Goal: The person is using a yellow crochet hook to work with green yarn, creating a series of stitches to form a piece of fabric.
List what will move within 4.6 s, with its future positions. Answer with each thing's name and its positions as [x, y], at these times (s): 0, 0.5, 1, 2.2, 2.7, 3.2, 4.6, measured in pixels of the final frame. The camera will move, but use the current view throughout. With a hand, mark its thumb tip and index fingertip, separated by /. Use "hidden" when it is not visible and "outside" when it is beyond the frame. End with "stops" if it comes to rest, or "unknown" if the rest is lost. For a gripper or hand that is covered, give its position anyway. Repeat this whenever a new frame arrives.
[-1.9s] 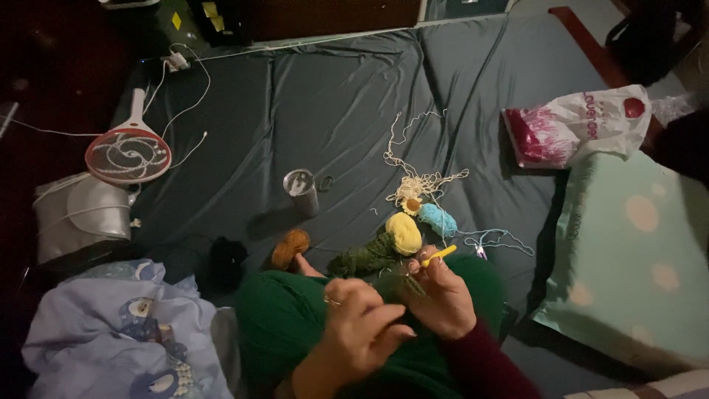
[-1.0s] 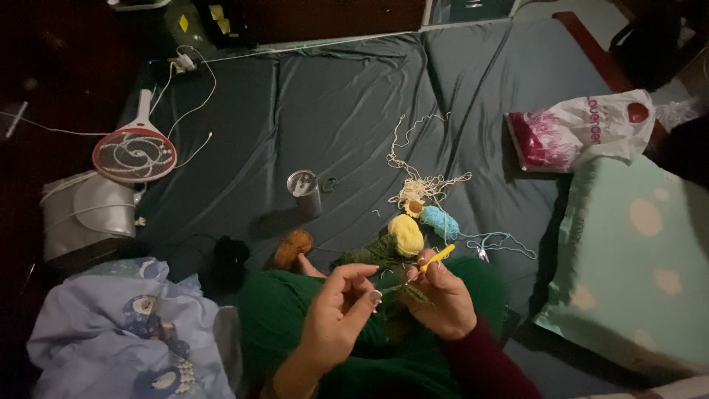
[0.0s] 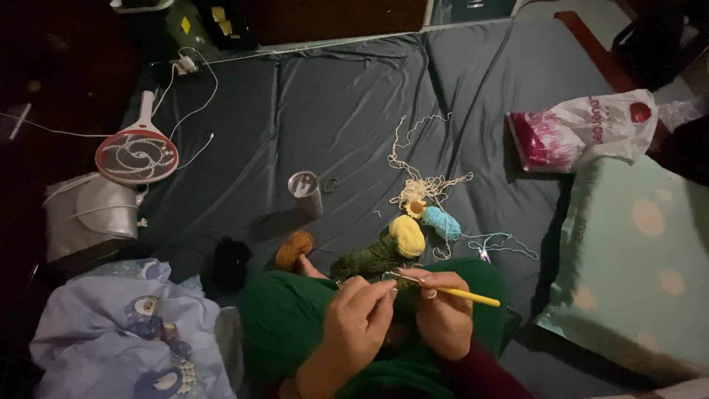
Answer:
yellow crochet hook: [449, 290] [452, 263] [452, 265] [446, 272] [448, 280] [456, 307] [444, 275]
green crochet piece with working yarn: [404, 287] [416, 286] [416, 284] [410, 283] [406, 293] [404, 291] [398, 300]
left hand: [391, 294]/[394, 282] [364, 285]/[371, 281] [348, 281]/[365, 268] [400, 289]/[401, 275] [393, 286]/[396, 257] [390, 289]/[395, 265] [383, 289]/[389, 260]
right hand: [426, 291]/[423, 285] [441, 261]/[438, 263] [429, 268]/[430, 266] [439, 272]/[431, 272] [433, 284]/[430, 282] [431, 302]/[422, 296] [431, 281]/[425, 282]

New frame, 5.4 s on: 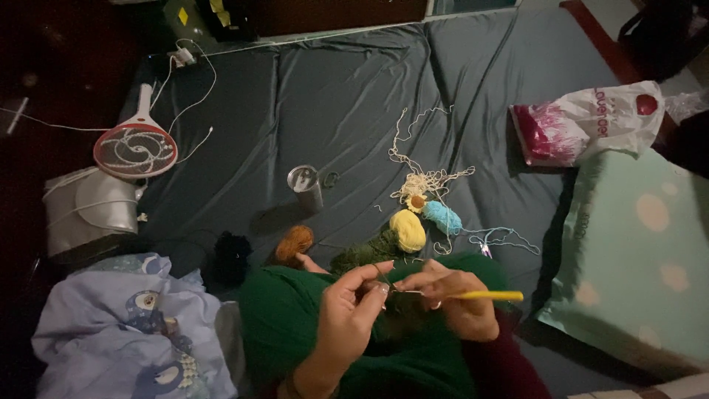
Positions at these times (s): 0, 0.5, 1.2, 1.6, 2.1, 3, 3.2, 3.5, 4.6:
yellow crochet hook: [465, 295] [443, 344] [460, 340] [467, 328] [476, 300] [463, 286] [467, 297] [465, 296] [466, 291]
green crochet piece with working yarn: [402, 306] [397, 299] [410, 304] [403, 306] [408, 319] [424, 312] [429, 318] [430, 322] [429, 311]
left hand: [383, 284]/[392, 264] [387, 286]/[390, 264] [405, 289]/[414, 259] [395, 286]/[397, 252] [395, 285]/[399, 254] [409, 300]/[413, 266] [412, 306]/[417, 268] [416, 309]/[420, 272] [408, 299]/[417, 269]
right hand: [441, 295]/[425, 297] [406, 310]/[407, 300] [426, 313]/[428, 308] [440, 312]/[428, 309] [458, 306]/[449, 303] [449, 289]/[442, 289] [453, 302]/[445, 298] [459, 303]/[448, 300] [454, 296]/[447, 296]

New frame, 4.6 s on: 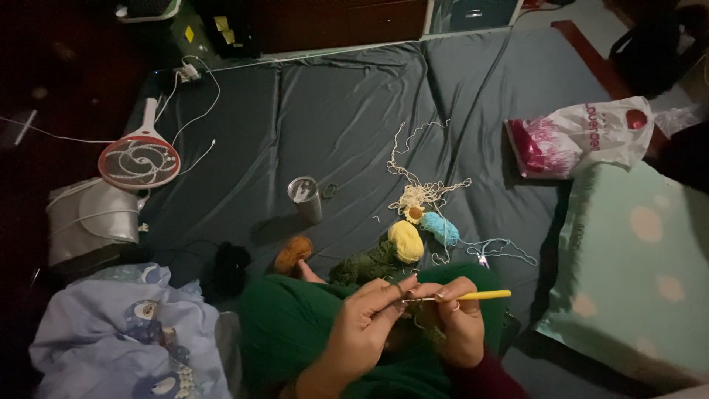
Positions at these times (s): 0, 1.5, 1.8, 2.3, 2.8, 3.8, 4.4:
yellow crochet hook: [461, 296] [455, 356] [459, 309] [464, 305] [469, 314] [462, 291] [458, 286]
green crochet piece with working yarn: [425, 316] [414, 320] [417, 317] [420, 320] [418, 338] [419, 318] [411, 310]
left hand: [404, 304]/[414, 274] [424, 311]/[419, 272] [407, 301]/[400, 264] [400, 303]/[395, 266] [398, 310]/[403, 277] [403, 316]/[402, 272] [396, 303]/[407, 277]
right hand: [450, 301]/[443, 301] [427, 328]/[428, 327] [439, 313]/[436, 304] [449, 311]/[441, 303] [458, 314]/[443, 319] [452, 292]/[446, 292] [452, 287]/[441, 287]

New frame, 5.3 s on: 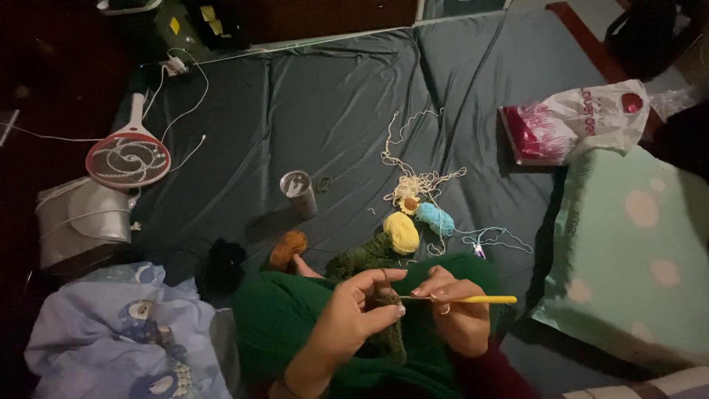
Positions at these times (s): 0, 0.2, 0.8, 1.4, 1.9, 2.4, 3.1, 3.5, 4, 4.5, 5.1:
yellow crochet hook: [461, 299] [464, 303] [457, 290] [432, 278] [425, 268] [390, 243] [387, 244] [392, 249] [395, 251] [386, 250] [388, 247]
green crochet piece with working yarn: [391, 324] [388, 330] [384, 333] [395, 293] [398, 293] [387, 292] stops
left hand: [402, 307]/[407, 273] [400, 310]/[407, 278] [401, 316]/[417, 293] [405, 285]/[402, 258] [394, 287]/[399, 267] [375, 268]/[377, 278] [373, 272]/[375, 285] [372, 274]/[371, 289] [371, 274]/[371, 279] [369, 276]/[374, 282] [371, 274]/[372, 293]
right hand: [442, 305]/[435, 299] [446, 307]/[439, 307] [445, 294]/[436, 294] [416, 279]/[411, 274] [416, 270]/[404, 267] [401, 285]/[412, 275] [385, 276]/[385, 277] [389, 274]/[396, 277] [394, 280]/[395, 292] [398, 287]/[406, 283] [400, 279]/[414, 271]

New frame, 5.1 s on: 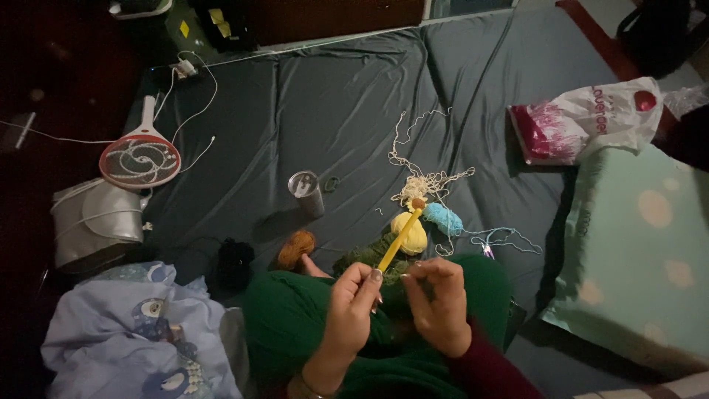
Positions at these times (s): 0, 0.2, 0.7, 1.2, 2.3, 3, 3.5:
yellow crochet hook: [394, 246] [393, 246] [404, 256] [391, 245] [414, 254] [421, 270] [430, 296]
left hand: [377, 273]/[378, 292] [377, 273]/[379, 290] [384, 277]/[376, 295] [373, 271]/[373, 291] [383, 274]/[383, 279] [392, 289]/[396, 272] [395, 294]/[397, 261]
right hand: [406, 278]/[421, 271] [412, 276]/[424, 268] [415, 270]/[427, 261] [442, 259]/[440, 252] [418, 268]/[417, 259] [416, 274]/[407, 269] [407, 298]/[421, 294]

